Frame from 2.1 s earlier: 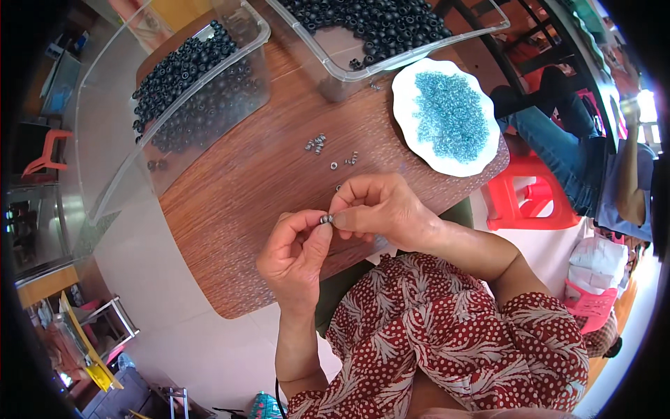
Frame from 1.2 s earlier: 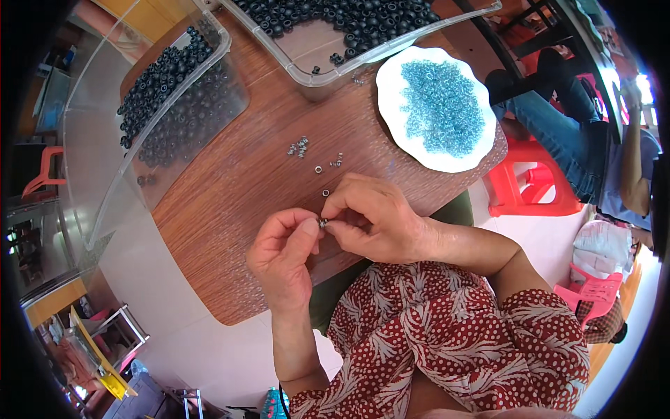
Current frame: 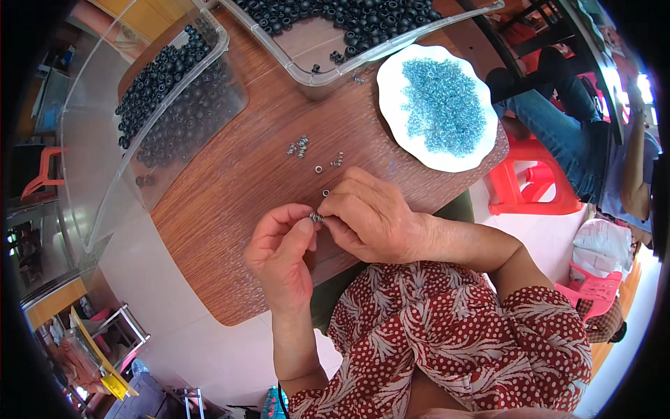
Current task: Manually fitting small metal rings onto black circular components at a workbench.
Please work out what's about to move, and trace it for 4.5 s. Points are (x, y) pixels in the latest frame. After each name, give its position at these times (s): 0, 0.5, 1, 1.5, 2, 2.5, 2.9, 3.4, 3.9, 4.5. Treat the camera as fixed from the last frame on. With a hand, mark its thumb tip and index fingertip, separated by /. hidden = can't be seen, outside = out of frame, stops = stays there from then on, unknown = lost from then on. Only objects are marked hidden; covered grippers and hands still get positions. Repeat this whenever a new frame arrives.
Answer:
small dark bead with metal rings: (315, 218) (313, 211) (286, 185) (286, 187) (289, 184) (292, 182) (294, 181) (298, 177) (297, 178) (306, 203)
left hand: (303, 218)/(302, 208) (305, 219)/(303, 212) (279, 201)/(269, 179) (284, 201)/(276, 191) (283, 194)/(279, 188) (285, 189)/(283, 183) (287, 188)/(285, 182) (286, 187)/(285, 178) (288, 189)/(289, 176) (299, 212)/(295, 204)
right hand: (336, 219)/(332, 208) (332, 216)/(329, 203) (346, 195)/(340, 182) (338, 195)/(334, 184) (334, 198)/(330, 187) (333, 195)/(329, 184) unknown

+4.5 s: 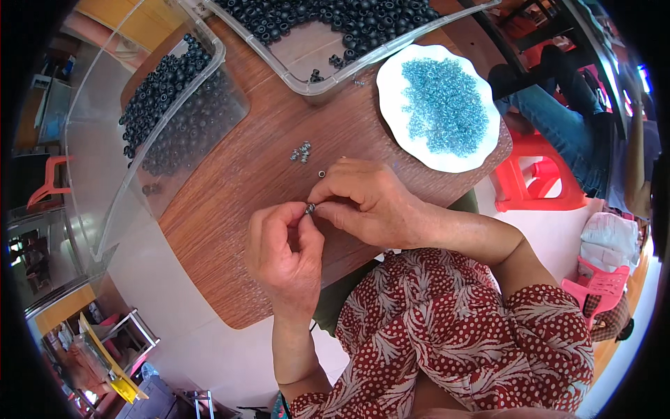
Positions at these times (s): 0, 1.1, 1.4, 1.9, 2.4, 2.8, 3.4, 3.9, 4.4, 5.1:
small dark bead with metal rings: (310, 208) (310, 217) (312, 218) (313, 222) (314, 218) (314, 218) (311, 222) (311, 225) (312, 227) (308, 218)
left hand: (303, 218)/(299, 209) (308, 224)/(295, 214) (312, 226)/(290, 203) (311, 228)/(294, 207) (311, 230)/(306, 216) (309, 225)/(304, 216) (308, 227)/(301, 220) (305, 227)/(298, 218) (304, 228)/(310, 221) (304, 225)/(299, 221)
right hand: (324, 211)/(318, 199) (322, 223)/(319, 216) (322, 221)/(321, 217) (326, 224)/(324, 215) (326, 221)/(325, 215) (325, 223)/(320, 218) (325, 227)/(323, 218) (328, 227)/(324, 218) (326, 228)/(325, 217) (330, 217)/(326, 207)

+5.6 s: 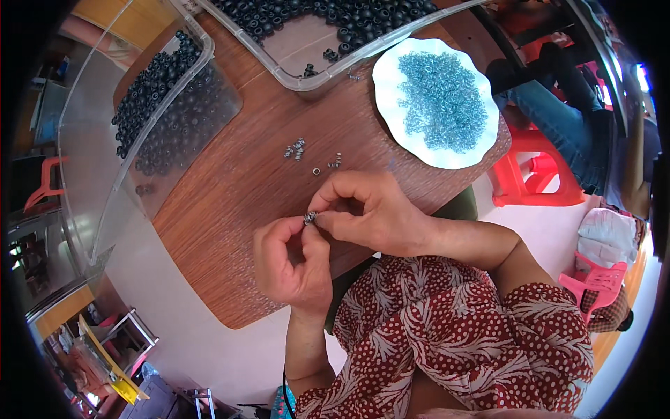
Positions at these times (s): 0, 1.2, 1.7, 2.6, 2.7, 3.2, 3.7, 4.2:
right hand: (322, 222)/(316, 213) (324, 219)/(324, 217) (322, 220)/(323, 223) (330, 225)/(329, 219) (329, 224)/(327, 218) stops

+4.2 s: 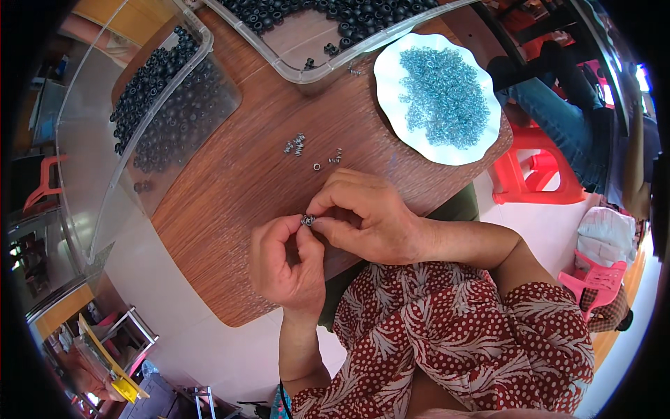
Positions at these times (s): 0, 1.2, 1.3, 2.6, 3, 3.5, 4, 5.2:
small dark bead with metal rings: (308, 220) (284, 187) (284, 188) (314, 226) (312, 223) (313, 222) (315, 221) (311, 227)
left hand: (301, 228)/(295, 220) (287, 197)/(278, 191) (288, 198)/(279, 190) (304, 234)/(302, 227) (302, 227)/(303, 224) (304, 226)/(307, 225) (309, 226)/(305, 218) (309, 233)/(302, 224)
right hand: (325, 223)/(324, 213) (334, 189)/(324, 180) (334, 189)/(324, 180) (326, 224)/(323, 224) (324, 223)/(318, 217) (327, 226)/(321, 219) (324, 213)/(328, 224) (322, 227)/(320, 231)

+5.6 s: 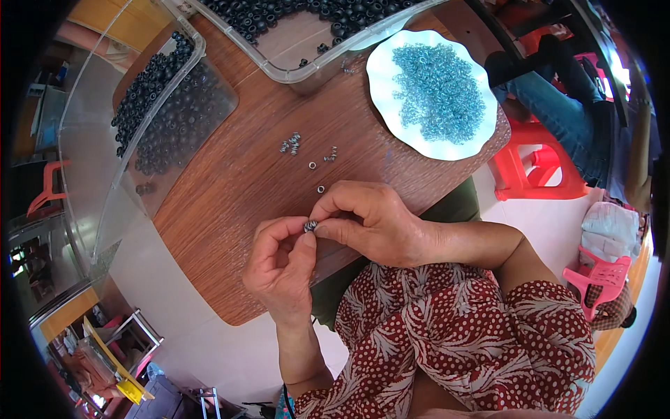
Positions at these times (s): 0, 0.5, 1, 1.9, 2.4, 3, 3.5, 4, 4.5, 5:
small dark bead with metal rings: (310, 226) (311, 226) (307, 225) (308, 228) (313, 229) (314, 226) (313, 226) (318, 228) (344, 222) (367, 234)
left hand: (308, 234)/(302, 222) (305, 235)/(299, 225) (300, 229)/(297, 217) (292, 228)/(303, 220) (296, 226)/(306, 225) (305, 228)/(308, 223) (301, 228)/(305, 221) (307, 231)/(311, 223) (342, 231)/(337, 214) (368, 238)/(358, 227)
right hand: (324, 228)/(320, 216) (321, 229)/(319, 229) (316, 222)/(317, 229) (323, 230)/(315, 218) (326, 230)/(325, 220) (328, 226)/(327, 217) (328, 228)/(324, 219) (333, 228)/(332, 219) (361, 221)/(353, 214) (385, 224)/(379, 233)

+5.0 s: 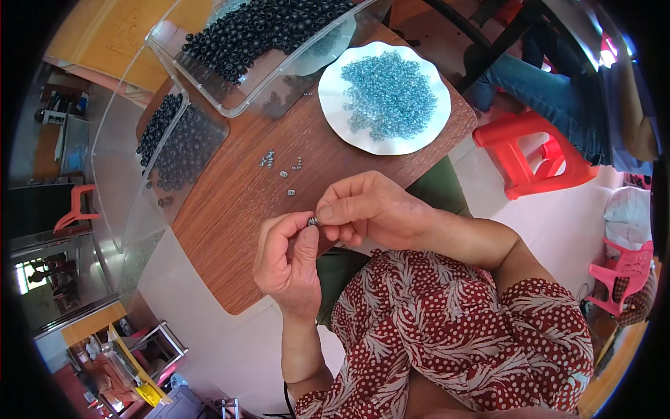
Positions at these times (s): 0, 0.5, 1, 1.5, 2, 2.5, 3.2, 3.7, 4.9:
small dark bead with metal rings: (313, 221) (315, 231) (315, 229) (312, 223) (306, 222) (301, 223) (299, 224) (301, 230) (291, 217)
left hand: (314, 224)/(306, 216) (309, 235)/(309, 231) (300, 230)/(310, 230) (308, 228)/(306, 225) (299, 227)/(300, 222) (299, 227)/(295, 219) (297, 224)/(292, 220) (288, 228)/(297, 231) (282, 217)/(288, 220)
right hand: (325, 211)/(325, 220) (324, 224)/(322, 225) (327, 231)/(323, 218) (323, 226)/(322, 218) (315, 225)/(314, 223) (312, 223)/(310, 224) (310, 229)/(310, 221) (314, 230)/(312, 219) (311, 194)/(303, 189)

